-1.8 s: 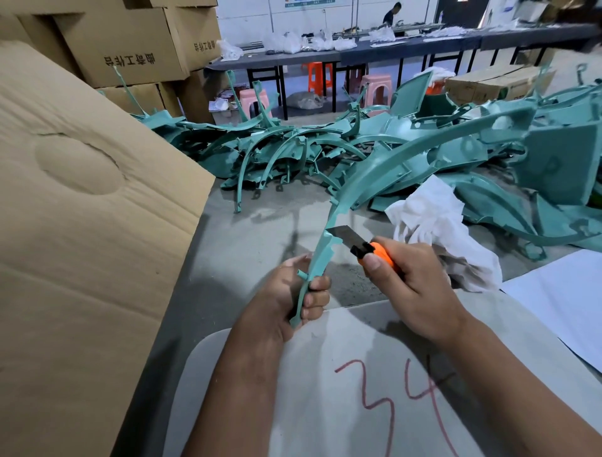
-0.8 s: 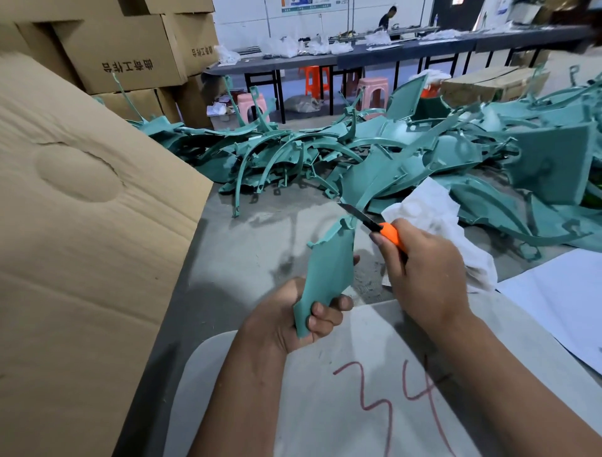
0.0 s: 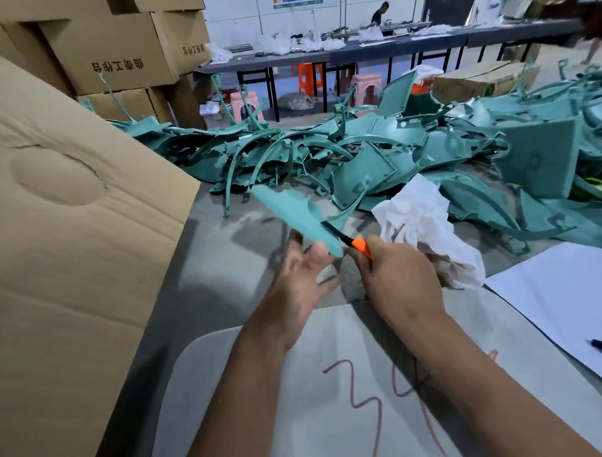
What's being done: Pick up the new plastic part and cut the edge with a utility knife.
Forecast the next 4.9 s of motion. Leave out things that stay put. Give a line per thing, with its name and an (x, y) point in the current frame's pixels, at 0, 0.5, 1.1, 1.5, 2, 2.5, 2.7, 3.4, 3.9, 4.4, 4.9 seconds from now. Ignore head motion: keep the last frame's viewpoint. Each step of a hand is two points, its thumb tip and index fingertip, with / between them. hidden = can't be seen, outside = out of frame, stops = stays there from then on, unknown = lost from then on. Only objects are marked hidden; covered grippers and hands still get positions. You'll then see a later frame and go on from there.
teal curved plastic part: (301, 217) (263, 236) (245, 250) (245, 251) (244, 251) (240, 245) (234, 244) (238, 239) (253, 260) (322, 254) (338, 248)
orange utility knife: (360, 247) (350, 249) (359, 241) (317, 263) (329, 253) (373, 239) (380, 227) (356, 247) (326, 249) (415, 236) (419, 233)
left hand: (335, 240)/(323, 219) (276, 258)/(266, 248) (256, 262)/(239, 260) (257, 264)/(241, 264) (255, 265)/(237, 263) (245, 265)/(228, 261) (238, 265)/(221, 262) (241, 262)/(222, 255) (253, 272)/(236, 270) (275, 257)/(285, 240) (319, 257)/(322, 245)
right hand: (349, 244)/(372, 261) (361, 265)/(354, 250) (361, 251)/(355, 231) (322, 280)/(307, 251) (329, 265)/(321, 235) (382, 243)/(371, 225) (397, 245)/(384, 209) (373, 258)/(350, 233) (335, 261)/(323, 230) (377, 226)/(380, 223) (396, 208)/(392, 213)

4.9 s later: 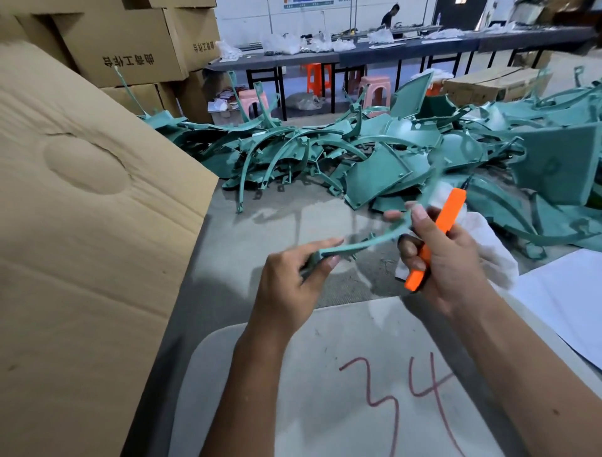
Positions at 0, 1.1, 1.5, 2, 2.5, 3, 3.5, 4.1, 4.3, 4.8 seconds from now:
teal curved plastic part: (356, 247) (330, 234) (335, 248) (323, 260) (307, 263) (305, 261) (309, 255) (305, 217) (315, 213) (299, 199)
orange utility knife: (438, 234) (376, 229) (366, 235) (446, 216) (422, 217) (432, 218) (364, 234) (378, 233) (381, 245) (393, 227)
left hand: (337, 255)/(340, 243) (319, 242)/(306, 269) (325, 246)/(328, 247) (304, 259)/(317, 248) (290, 264)/(295, 247) (284, 261)/(293, 246) (296, 254)/(305, 241) (296, 234)/(286, 220) (317, 237)/(304, 216) (293, 227)/(294, 225)
right hand: (416, 208)/(411, 213) (372, 230)/(374, 244) (366, 235)/(373, 248) (446, 214)/(452, 235) (420, 218)/(426, 240) (432, 218)/(439, 239) (364, 238)/(380, 260) (367, 231)/(367, 247) (352, 243)/(364, 238) (390, 224)/(392, 247)

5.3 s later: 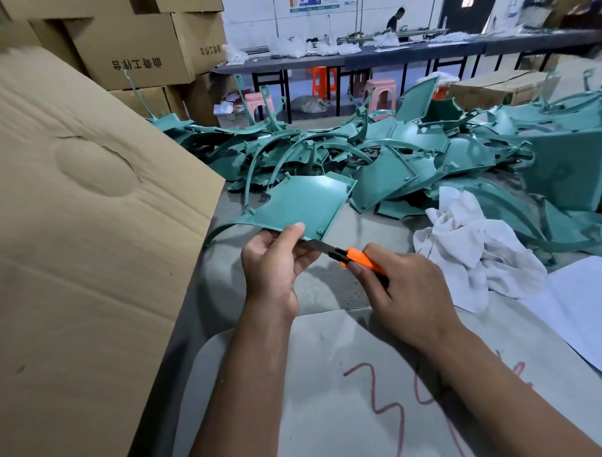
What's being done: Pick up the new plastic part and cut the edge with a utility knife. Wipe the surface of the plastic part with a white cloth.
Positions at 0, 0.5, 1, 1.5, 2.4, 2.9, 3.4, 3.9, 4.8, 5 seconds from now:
teal curved plastic part: (303, 204) (314, 216) (313, 218) (301, 218) (296, 221) (286, 210) (339, 211) (357, 212) (370, 194) (371, 200)
orange utility knife: (359, 259) (408, 230) (410, 232) (402, 234) (390, 241) (396, 273) stops
white cloth: (473, 248) (473, 248) (473, 248) (473, 248) (473, 248) (446, 230) (391, 258) (414, 252) (398, 262) (405, 255)
left hand: (300, 228)/(299, 228) (305, 237)/(306, 231) (304, 245)/(307, 237) (293, 247)/(293, 239) (284, 251)/(285, 236) (280, 245)/(279, 252) (356, 251)/(341, 239) (360, 261)/(359, 238) (371, 240)/(362, 225) (376, 250)/(369, 233)
right hand: (354, 260)/(379, 277) (406, 227)/(420, 255) (408, 229)/(425, 254) (400, 233)/(415, 256) (374, 246)/(386, 234) (459, 261)/(459, 234) (384, 239)/(377, 235) (400, 234)/(396, 240) (387, 234)/(381, 244) (403, 227)/(396, 250)

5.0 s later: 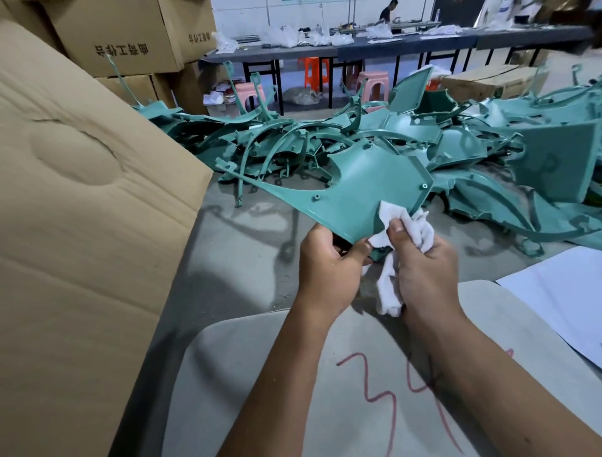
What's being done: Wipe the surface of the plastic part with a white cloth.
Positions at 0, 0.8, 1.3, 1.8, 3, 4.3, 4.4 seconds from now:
teal curved plastic part: (365, 190) (372, 199) (366, 188) (365, 198) (334, 207) (337, 217) (337, 217)
white cloth: (400, 243) (421, 246) (385, 249) (409, 238) (398, 238) (412, 223) (409, 227)
left hand: (369, 240)/(363, 223) (369, 244)/(365, 229) (359, 232)/(346, 216) (358, 248)/(349, 226) (334, 228)/(322, 200) (327, 237)/(325, 219) (317, 228)/(319, 222)
right hand: (396, 218)/(389, 240) (423, 219)/(417, 206) (371, 230)/(368, 244) (403, 212)/(404, 243) (397, 222)/(402, 249) (385, 220)/(394, 234) (382, 225)/(402, 243)

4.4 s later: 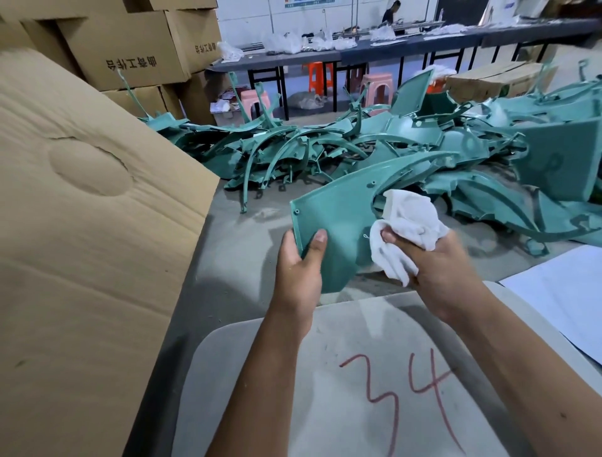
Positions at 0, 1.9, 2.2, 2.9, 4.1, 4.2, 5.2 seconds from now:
teal curved plastic part: (339, 221) (347, 242) (272, 224) (321, 251) (303, 187) (280, 195) (313, 227)
white cloth: (404, 231) hidden hidden (385, 245) (392, 227) (373, 239) (359, 263)
left hand: (319, 233)/(321, 227) (302, 237)/(318, 260) (240, 244)/(260, 252) (279, 225)/(280, 253) (292, 223)/(303, 224) (292, 219)/(300, 220) (327, 236)/(327, 233)

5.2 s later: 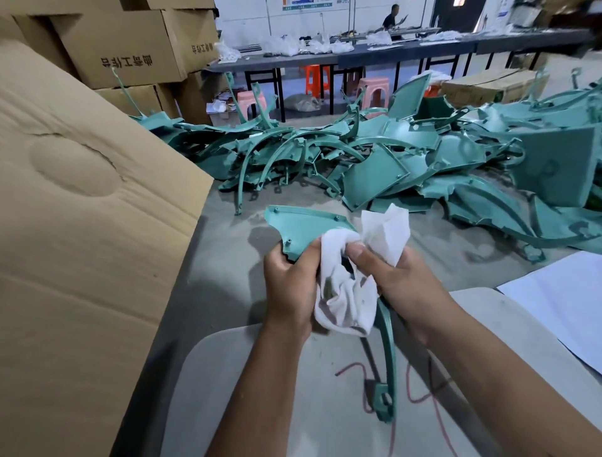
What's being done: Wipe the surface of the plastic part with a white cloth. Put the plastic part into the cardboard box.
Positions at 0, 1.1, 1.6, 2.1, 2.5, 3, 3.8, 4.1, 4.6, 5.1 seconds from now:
teal curved plastic part: (309, 231) (376, 305) (394, 317) (349, 253) (321, 237) (247, 232) (263, 211) (268, 237) (299, 221) (311, 167)
white cloth: (356, 269) (393, 239) (416, 243) (411, 232) (380, 232) (318, 252) (384, 289) (452, 211) (475, 201) (437, 237)
left hand: (323, 240)/(323, 237) (373, 288)/(364, 284) (383, 295)/(374, 289) (332, 250)/(315, 234) (321, 240)/(317, 234) (262, 238)/(252, 243) (259, 225)/(274, 220) (258, 241)/(276, 246) (304, 250)/(294, 238) (329, 181)/(311, 186)
right hand: (349, 243)/(342, 247) (388, 233)/(376, 236) (393, 230)/(404, 249) (399, 227)/(398, 222) (377, 224)/(367, 227) (329, 278)/(322, 280) (398, 287)/(371, 278) (455, 211)/(453, 213) (437, 202)/(452, 176) (453, 168)/(467, 166)

